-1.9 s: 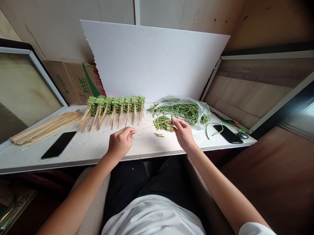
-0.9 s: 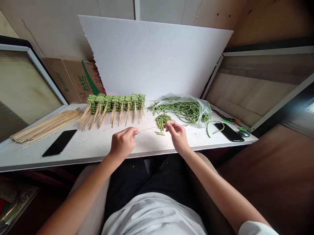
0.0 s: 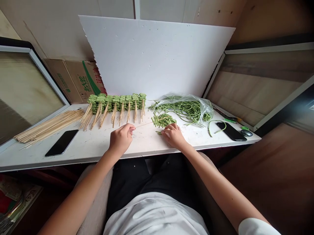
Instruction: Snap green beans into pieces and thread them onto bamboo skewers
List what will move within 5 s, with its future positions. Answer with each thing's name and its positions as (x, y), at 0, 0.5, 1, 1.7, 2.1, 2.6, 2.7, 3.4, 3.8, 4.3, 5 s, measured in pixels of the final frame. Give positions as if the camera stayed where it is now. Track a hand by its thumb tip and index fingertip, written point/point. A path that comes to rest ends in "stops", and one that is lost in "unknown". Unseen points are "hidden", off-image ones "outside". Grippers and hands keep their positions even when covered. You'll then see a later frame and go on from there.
short green bean piece: (159, 132) (166, 126) (175, 116) (174, 117) (172, 119) (172, 117) (172, 117) (170, 122) (165, 127) (162, 123) hidden
right hand: (163, 132)/(161, 132) (164, 127)/(164, 126) (175, 116)/(173, 118) (175, 117)/(173, 120) (172, 120)/(171, 121) (173, 119)/(172, 120) (172, 120)/(172, 120) (170, 121)/(170, 123) (164, 126)/(164, 128) (164, 125)/(162, 124) (163, 133)/(162, 134)

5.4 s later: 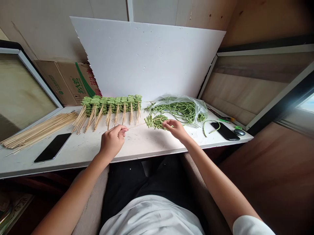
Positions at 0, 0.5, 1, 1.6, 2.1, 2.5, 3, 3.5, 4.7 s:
bamboo skewer with bean pieces: (143, 124) (144, 125) (144, 125) (144, 125) (144, 126) (145, 126) (148, 129) (139, 125) (135, 132)
short green bean piece: (164, 125) (167, 118) (165, 120) (165, 119) (165, 119) (165, 121) (159, 128) hidden hidden
left hand: (121, 131)/(126, 131) (123, 130)/(127, 132) (123, 131)/(127, 132) (123, 131)/(127, 132) (120, 133)/(126, 133) (121, 134)/(127, 134) (123, 136)/(130, 136) (119, 132)/(124, 132) (121, 136)/(124, 137)
right hand: (162, 123)/(163, 126) (169, 117)/(166, 120) (167, 118)/(166, 121) (167, 119)/(167, 122) (166, 120)/(167, 123) (165, 121)/(165, 124) (159, 125)/(159, 129) (158, 126)/(155, 129) (182, 111)/(178, 109)

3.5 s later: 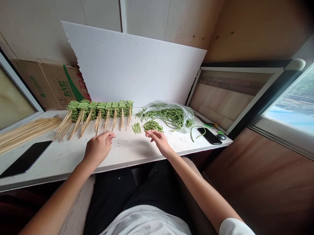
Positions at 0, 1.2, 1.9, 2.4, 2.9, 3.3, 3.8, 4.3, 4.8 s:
bamboo skewer with bean pieces: (130, 131) (125, 138) stops
right hand: (148, 132)/(146, 134) (172, 117)/(168, 115) (168, 114)/(167, 115) (171, 118)/(170, 118) (174, 111)/(172, 110) (176, 109)/(176, 108) (177, 114)/(174, 111) (177, 109)/(173, 107) (169, 115)/(170, 112)

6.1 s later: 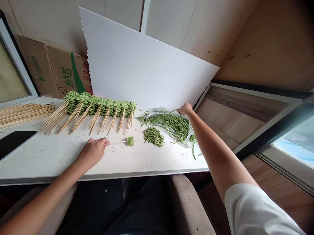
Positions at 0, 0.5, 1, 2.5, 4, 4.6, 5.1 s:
bamboo skewer with bean pieces: (123, 142) (122, 142) (114, 142) stops
long green bean: (173, 112) (180, 98) (192, 75) (63, 102) (91, 118) (80, 137) (79, 163)
left hand: (105, 144)/(107, 146) (104, 145)/(108, 146) (100, 141)/(103, 142) (55, 99)/(56, 110) (97, 115)/(98, 117) (90, 135)/(90, 138) (128, 154)/(129, 147)

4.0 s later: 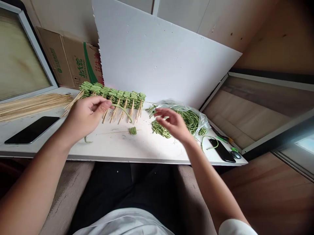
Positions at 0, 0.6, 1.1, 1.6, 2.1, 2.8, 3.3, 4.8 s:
long green bean: (105, 104) (96, 123) (97, 145) (93, 151) (92, 152) (92, 153) (93, 151) (96, 150)
green bean tip: hidden hidden hidden hidden hidden (140, 143) (166, 123) hidden
left hand: (111, 102)/(111, 105) (105, 122)/(104, 125) (138, 141)/(139, 134) (139, 141)/(140, 141) (140, 140)/(141, 137) (141, 141)/(139, 145) (140, 136)/(142, 135) (142, 141)/(143, 140)
right hand: (156, 118)/(154, 109) (142, 138)/(141, 139) (142, 140)/(142, 137) (144, 141)/(144, 139) (144, 141)/(143, 139) (140, 147)/(139, 147) (164, 122)/(165, 122) (143, 143)/(143, 142)

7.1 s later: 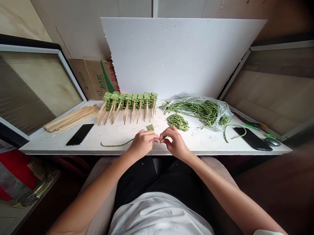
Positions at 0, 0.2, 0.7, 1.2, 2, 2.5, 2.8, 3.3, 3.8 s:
long green bean: (129, 142) (129, 142) (127, 139) (129, 136) (127, 138) (129, 141) (129, 140) (131, 158) (145, 128)
short green bean piece: hidden hidden hidden hidden hidden hidden hidden (163, 142) (169, 134)
left hand: (156, 137)/(159, 141) (153, 139)/(158, 144) (157, 137)/(159, 138) (157, 137)/(160, 141) (156, 134)/(158, 126) (158, 136)/(159, 131) (159, 136)/(160, 136) (150, 133)/(155, 138) (149, 127)/(154, 128)
right hand: (162, 138)/(160, 140) (162, 139)/(159, 143) (161, 138)/(158, 139) (162, 136)/(161, 141) (169, 130)/(165, 131) (164, 132)/(162, 132) (162, 135)/(160, 136) (164, 137)/(160, 144) (171, 131)/(167, 134)

